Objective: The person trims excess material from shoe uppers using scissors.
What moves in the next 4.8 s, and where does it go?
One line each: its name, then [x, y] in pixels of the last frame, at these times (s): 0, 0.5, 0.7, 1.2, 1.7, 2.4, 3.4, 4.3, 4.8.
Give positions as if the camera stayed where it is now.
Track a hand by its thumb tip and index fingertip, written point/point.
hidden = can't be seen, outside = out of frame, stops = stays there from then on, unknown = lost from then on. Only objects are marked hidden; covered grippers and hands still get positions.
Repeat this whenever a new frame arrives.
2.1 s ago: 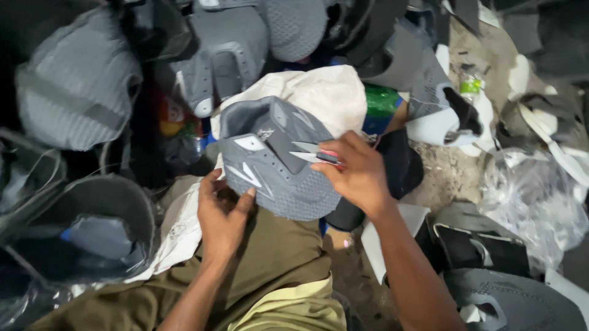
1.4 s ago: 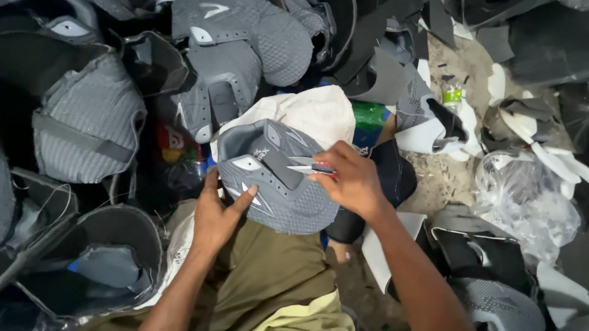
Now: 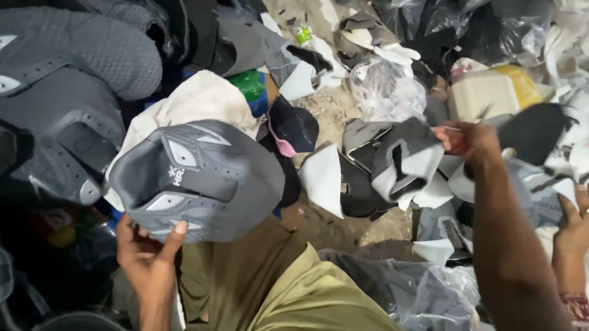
red-handled thread snips: [453, 134] [312, 96] [279, 110] [248, 265] [296, 151] [291, 164] [274, 198] [272, 204] [272, 197]
gray shoe upper: [198, 182] [242, 178] [232, 178] [226, 191] [234, 201] [228, 202] [223, 210] [215, 213] [222, 218]
gray and black unstitched shoe panel: [407, 161] [365, 168] stops
left hand: [185, 229]/[143, 205] [217, 219]/[177, 189] [205, 220]/[166, 189] [198, 223]/[147, 194] [195, 229]/[143, 208] [247, 197]/[248, 194] [244, 206]/[245, 211] [237, 248]/[239, 246] [174, 259]/[110, 262]
right hand: [470, 116]/[455, 121] [320, 95]/[311, 91] [272, 149]/[277, 128] [260, 251]/[247, 244] [287, 172]/[288, 159] [287, 185]/[285, 165] [273, 207]/[270, 193] [275, 218]/[268, 199] [270, 212]/[265, 192]

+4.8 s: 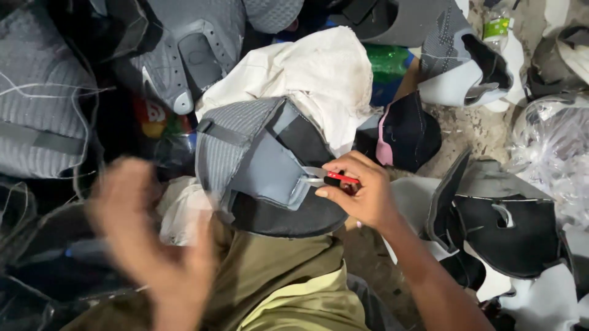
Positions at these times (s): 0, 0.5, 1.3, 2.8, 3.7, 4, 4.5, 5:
red-handled thread snips: [331, 178] [365, 151] [361, 135] hidden [394, 154] [399, 170] [318, 159] [398, 126]
gray shoe upper: [271, 167] [281, 210] [279, 212] [276, 215] [320, 153] [323, 148] stops
left hand: [204, 196]/[143, 164] [226, 213]/[210, 169] [324, 142]/[319, 139] [332, 137]/[330, 132] [276, 175]/[272, 159] [290, 166]/[290, 151] [287, 168]/[289, 155] [306, 98]/[292, 75]
right hand: [320, 191]/[328, 169] [332, 168]/[342, 134] [340, 139]/[337, 147] [330, 159]/[325, 179] [376, 154]/[381, 159] [381, 165]/[381, 161] [309, 159]/[322, 156] [374, 124]/[383, 118]

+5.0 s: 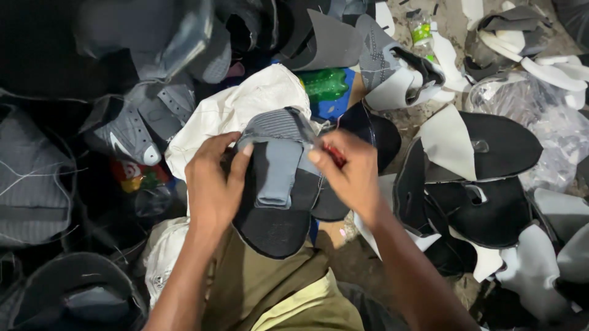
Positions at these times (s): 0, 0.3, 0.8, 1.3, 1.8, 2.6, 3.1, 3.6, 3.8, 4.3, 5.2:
red-handled thread snips: [329, 152] [313, 139] [288, 136] [312, 160] [329, 176] [349, 182] [339, 174] [325, 184] [329, 184] [366, 166] [313, 176]
gray shoe upper: [276, 182] [279, 183] [284, 186] [285, 188] [272, 195] [282, 205] [279, 172] [292, 170] [288, 172] stops
left hand: [248, 149]/[235, 133] [252, 137]/[249, 132] [245, 141]/[243, 141] [243, 142]/[240, 138] [242, 211]/[227, 210] [241, 194]/[253, 179] [257, 192]/[260, 177] [277, 192]/[278, 171] [275, 191]/[276, 170] [272, 187]/[272, 167] [280, 185]/[276, 168]
right hand: [308, 155]/[317, 148] [297, 142]/[301, 125] [278, 144]/[289, 133] [265, 152]/[277, 140] [313, 185]/[320, 184] [340, 196]/[333, 194] [329, 193]/[332, 173] [303, 198]/[307, 179] [306, 193]/[311, 190] [349, 172]/[350, 164] [311, 190]/[331, 178]

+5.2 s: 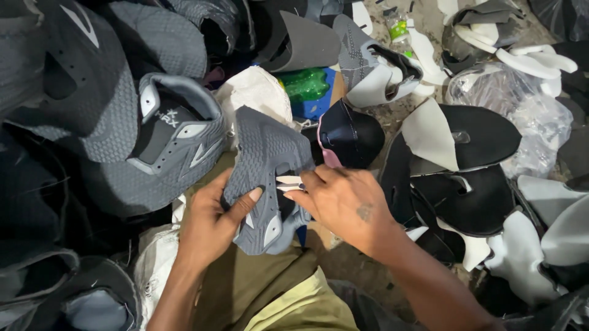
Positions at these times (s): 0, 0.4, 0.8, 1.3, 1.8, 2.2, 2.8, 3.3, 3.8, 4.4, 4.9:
red-handled thread snips: [293, 184] [308, 184] [297, 187] [327, 178] [269, 193] [220, 164] [243, 144] outside outside outside outside
gray shoe upper: [269, 182] [268, 184] [271, 182] [231, 194] [174, 284] outside hidden hidden hidden hidden hidden
left hand: [259, 194]/[256, 176] [254, 197]/[252, 178] [258, 199]/[256, 179] [211, 224]/[211, 205] outside/[144, 328] outside unknown
right hand: [291, 199]/[311, 185] [301, 196]/[318, 181] [293, 197]/[313, 191] [307, 191]/[314, 174] [255, 199]/[253, 198] [210, 171]/[206, 174] [236, 155]/[221, 158] outside outside outside outside

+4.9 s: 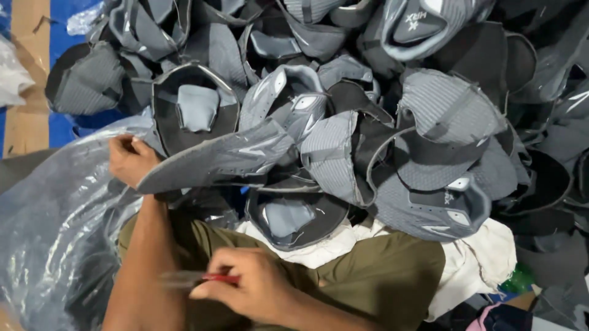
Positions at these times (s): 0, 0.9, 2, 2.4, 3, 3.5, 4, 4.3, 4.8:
red-handled thread snips: [202, 279] [433, 98] [503, 165] [527, 208] [364, 207] [524, 240] [522, 198] [489, 223] [473, 249]
gray shoe upper: [294, 219] [294, 219] [294, 219] [294, 219] [310, 208] [428, 224] [429, 215] [406, 237] [386, 237]
gray shoe upper: [221, 159] [168, 129] [331, 64] [301, 70] stops
gray shoe upper: [446, 127] [387, 89] [465, 128] stops
left hand: [135, 140]/[130, 139] [203, 155]/[175, 144] [339, 83]/[325, 68] [339, 84]/[299, 52] [296, 173]/[285, 173] [267, 140]/[248, 129] [373, 225]/[358, 194] [373, 244]/[365, 211] [413, 278]/[392, 267]
right hand: [203, 294]/[219, 282] [401, 91]/[425, 89] [470, 155]/[503, 147] [492, 190]/[516, 184] [342, 207]/[349, 207] [500, 226]/[508, 223] [490, 199]/[505, 189] [471, 219]/[482, 225] [449, 245]/[457, 244]

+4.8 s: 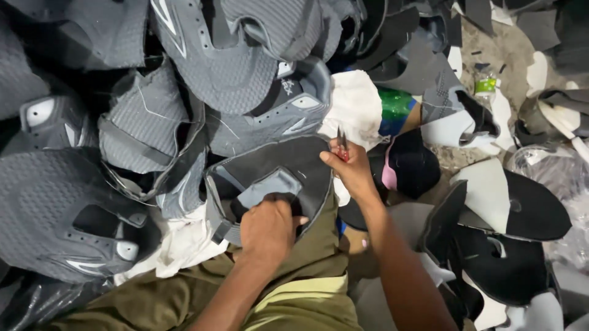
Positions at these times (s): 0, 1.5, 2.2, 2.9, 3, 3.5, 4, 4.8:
red-handled thread snips: [341, 148] [341, 155] [306, 185] [286, 187] [288, 185] [276, 180] [318, 182] [351, 178]
gray shoe upper: [269, 188] [273, 190] [266, 184] [258, 189] [258, 189] [259, 190] [256, 198] [200, 170]
left hand: [303, 220]/[282, 220] [290, 182]/[268, 173] [264, 169]/[264, 176] [255, 178]/[258, 183] [252, 178]/[256, 185] [257, 184]/[260, 193] [126, 204]/[117, 208] [229, 246]/[234, 237]
right hand: [321, 159]/[328, 152] [320, 162]/[326, 158] [302, 195]/[306, 177] [286, 195]/[295, 186] [287, 194]/[295, 182] [279, 188]/[287, 180] [306, 191]/[322, 187] [316, 188]/[316, 170]

